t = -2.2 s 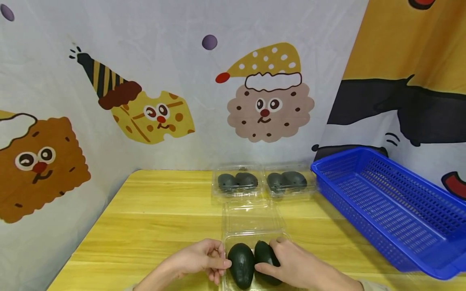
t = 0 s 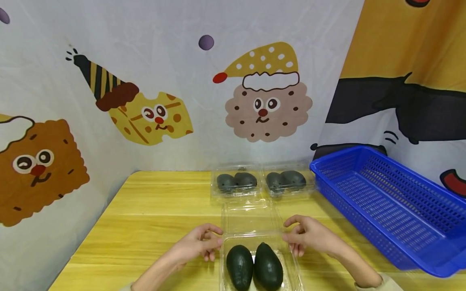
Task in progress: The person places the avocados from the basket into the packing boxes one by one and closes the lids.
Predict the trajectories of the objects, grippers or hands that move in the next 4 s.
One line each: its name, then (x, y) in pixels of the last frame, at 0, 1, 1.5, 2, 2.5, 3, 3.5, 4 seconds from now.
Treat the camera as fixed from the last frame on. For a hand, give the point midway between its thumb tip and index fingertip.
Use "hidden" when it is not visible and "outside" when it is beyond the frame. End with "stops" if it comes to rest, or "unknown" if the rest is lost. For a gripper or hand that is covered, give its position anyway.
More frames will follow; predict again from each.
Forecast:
clear plastic clamshell box: (256, 254) (254, 257) (254, 254) (256, 247) (256, 242) stops
dark green avocado: (268, 267) (268, 273) (268, 271) (269, 258) (268, 250) (266, 241) stops
left hand: (224, 238) (221, 247) (222, 244) (225, 232) (226, 223) (227, 219) (224, 218) (222, 222)
right hand: (285, 233) (286, 239) (286, 236) (286, 224) (286, 218) (285, 214) (288, 214) (288, 220)

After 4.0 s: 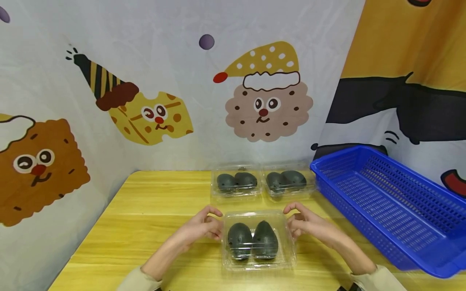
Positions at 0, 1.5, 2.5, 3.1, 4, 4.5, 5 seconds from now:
clear plastic clamshell box: (256, 240) (255, 238) (251, 232) (251, 231) (242, 223) (236, 217) (233, 214)
dark green avocado: (265, 241) (264, 237) (260, 231) (259, 230) (251, 223) (245, 217) (242, 213)
left hand: (223, 222) (226, 247) (227, 258) (226, 255) (217, 247) (212, 240) (209, 234)
right hand: (288, 221) (292, 247) (288, 255) (286, 254) (275, 245) (266, 239) (262, 234)

